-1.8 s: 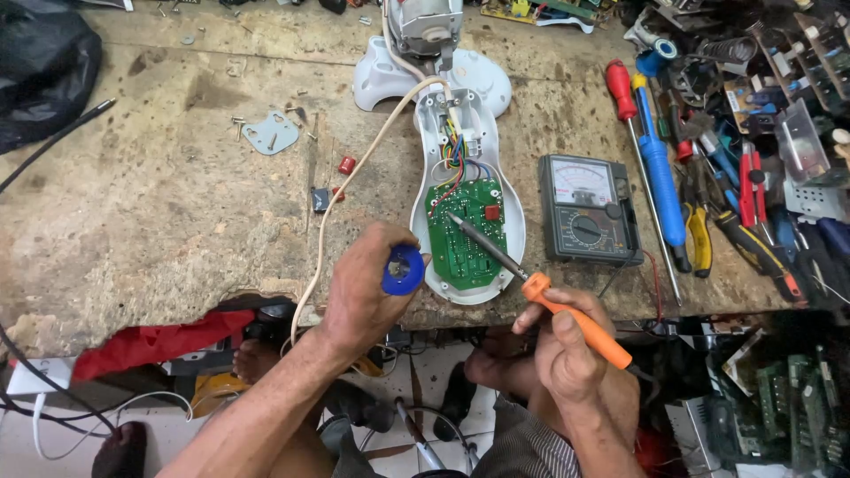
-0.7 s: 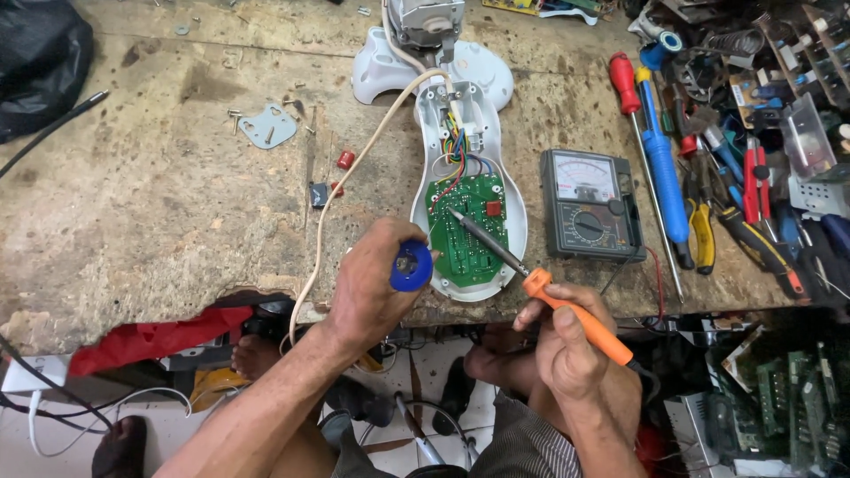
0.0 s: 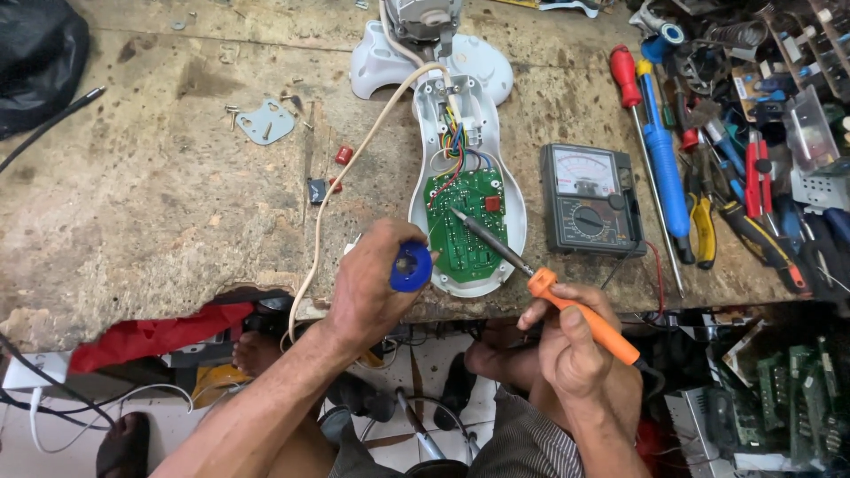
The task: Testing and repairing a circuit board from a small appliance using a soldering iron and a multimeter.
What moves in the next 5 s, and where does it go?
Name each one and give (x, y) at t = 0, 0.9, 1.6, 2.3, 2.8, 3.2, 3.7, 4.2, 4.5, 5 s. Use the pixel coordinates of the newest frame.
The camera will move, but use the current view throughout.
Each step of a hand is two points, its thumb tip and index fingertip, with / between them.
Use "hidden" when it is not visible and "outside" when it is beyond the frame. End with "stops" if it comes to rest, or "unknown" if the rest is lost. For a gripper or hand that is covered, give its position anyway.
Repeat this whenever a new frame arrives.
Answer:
orange-handled soldering iron: (547, 287) (571, 298) (664, 318) outside (569, 345) (560, 340) (556, 336) (564, 340) (558, 341) (556, 338)
blue solder wire spool: (410, 266) (404, 273) (388, 286) (388, 292) (401, 311) (413, 311) stops
left hand: (437, 262)/(419, 236) (433, 269)/(415, 245) (422, 286)/(407, 257) (424, 294)/(406, 263) (428, 305)/(417, 287) (432, 299)/(425, 289) (436, 301)/(427, 287) stops
right hand: (568, 315)/(553, 295) (598, 324)/(582, 304) (701, 354)/(688, 326) outside (590, 367)/(588, 349) (580, 361)/(576, 341) (576, 357)/(571, 337) (588, 362)/(582, 344) (581, 363)/(574, 344) (580, 360)/(573, 342)

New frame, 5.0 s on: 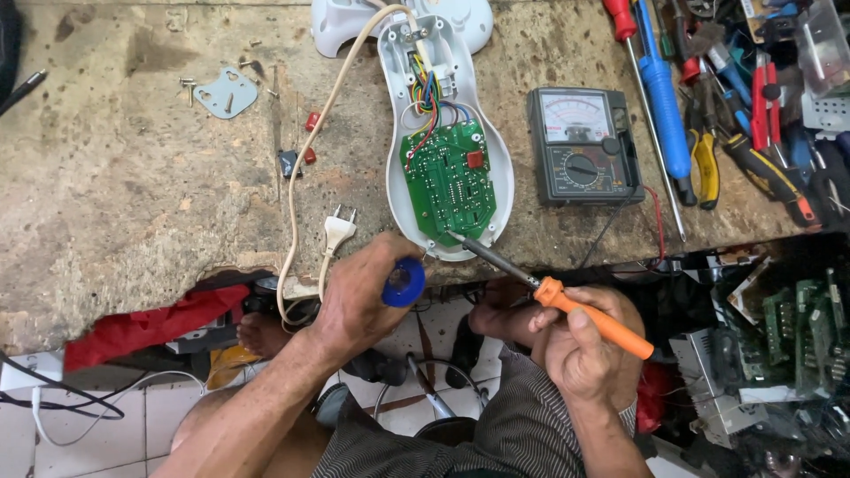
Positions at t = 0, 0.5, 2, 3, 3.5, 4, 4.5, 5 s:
orange-handled soldering iron: (552, 293) (551, 297) (564, 297) (552, 294) outside outside outside outside
blue solder wire spool: (404, 283) (404, 283) (410, 278) (412, 275) (397, 275) (406, 287) (441, 298) (564, 165)
left hand: (428, 272)/(416, 258) (431, 274)/(417, 258) (434, 267)/(420, 251) (435, 264)/(424, 247) (432, 269)/(415, 242) (445, 283)/(427, 250) (474, 300)/(438, 223) (510, 295)/(436, 197)
right hand: (578, 314)/(571, 296) (572, 318)/(570, 298) (589, 322)/(584, 301) (572, 317)/(572, 297) outside outside (686, 72)/(664, 57) (548, 183)/(560, 135)

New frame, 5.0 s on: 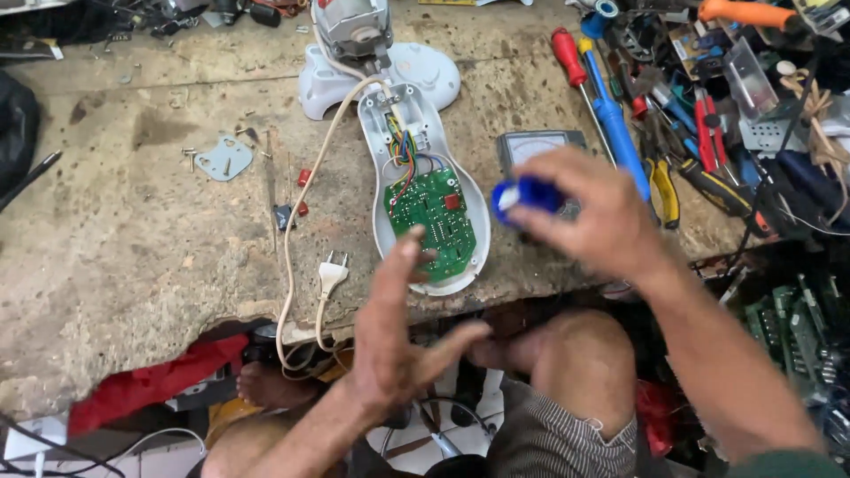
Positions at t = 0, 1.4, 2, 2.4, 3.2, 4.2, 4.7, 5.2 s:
blue solder wire spool: (526, 200) (533, 101) stops
red and black multimeter probes: hidden hidden hidden hidden (526, 426) (508, 429) (513, 394) (527, 378)
left hand: (488, 321)/(410, 238) (378, 254)/(366, 218) (383, 262)/(365, 221) (383, 276)/(364, 232) (537, 425)/(524, 429) (522, 458)/(522, 367) (488, 395)/(503, 377) (476, 377)/(494, 357)
right hand: (512, 217)/(517, 175) (443, 280)/(437, 268) (618, 313)/(622, 310) (628, 299)/(631, 291) (514, 312)/(511, 316) (554, 443)/(520, 394) (544, 424)/(518, 391) (527, 396)/(509, 377)

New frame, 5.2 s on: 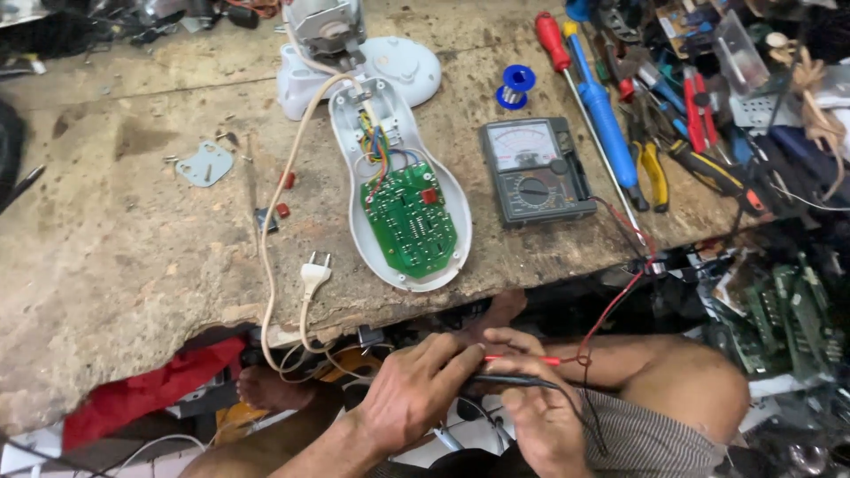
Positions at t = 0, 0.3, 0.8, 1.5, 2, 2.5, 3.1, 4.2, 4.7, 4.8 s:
red and black multimeter probes: (511, 369) (587, 338) (598, 311) (604, 315) (602, 313) (603, 309) (490, 279) (474, 303) stops
white fan body with green circuit board: (393, 165) (393, 165) (393, 165) (393, 165) (393, 165) (393, 165) (393, 165) (408, 160) stops
left hand: (462, 369)/(479, 349) (488, 379)/(472, 313) (522, 195)/(524, 188) (533, 197)/(541, 187) (541, 200)/(533, 185) (453, 195)/(449, 197) (394, 263)/(383, 227) (423, 268)/(413, 211) stops
right hand: (511, 387)/(493, 368) (587, 361)/(578, 345) (576, 303)/(569, 292) (580, 304)/(569, 293) (580, 307)/(571, 293) (582, 308)/(576, 292) (484, 290)/(472, 272) (449, 299)/(452, 284) (454, 296)/(455, 283) (457, 297)/(457, 284)

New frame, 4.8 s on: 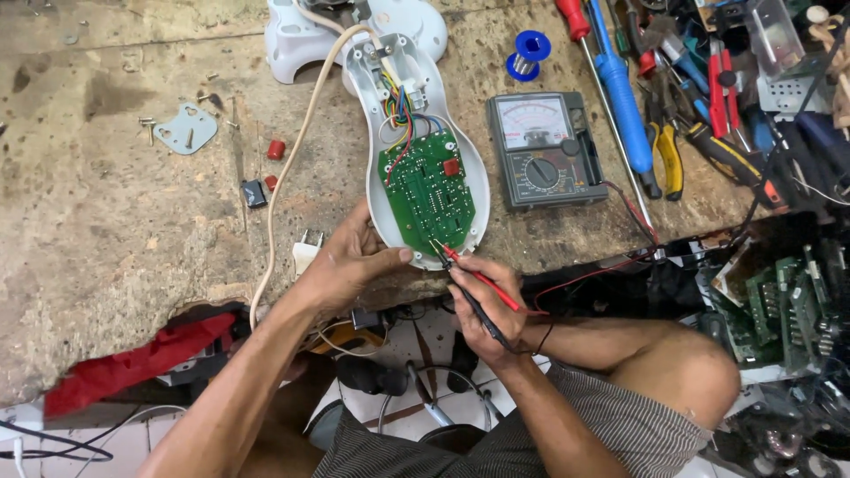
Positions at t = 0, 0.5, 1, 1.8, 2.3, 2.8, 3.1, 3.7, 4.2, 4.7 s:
left hand: (423, 255)/(414, 191) (418, 255)/(421, 198) (409, 260)/(408, 196) (401, 260)/(396, 192) (405, 260)/(400, 192) (413, 257)/(407, 196) (416, 254)/(410, 196) (416, 254)/(411, 196) (416, 259)/(407, 197) (420, 260)/(407, 196)

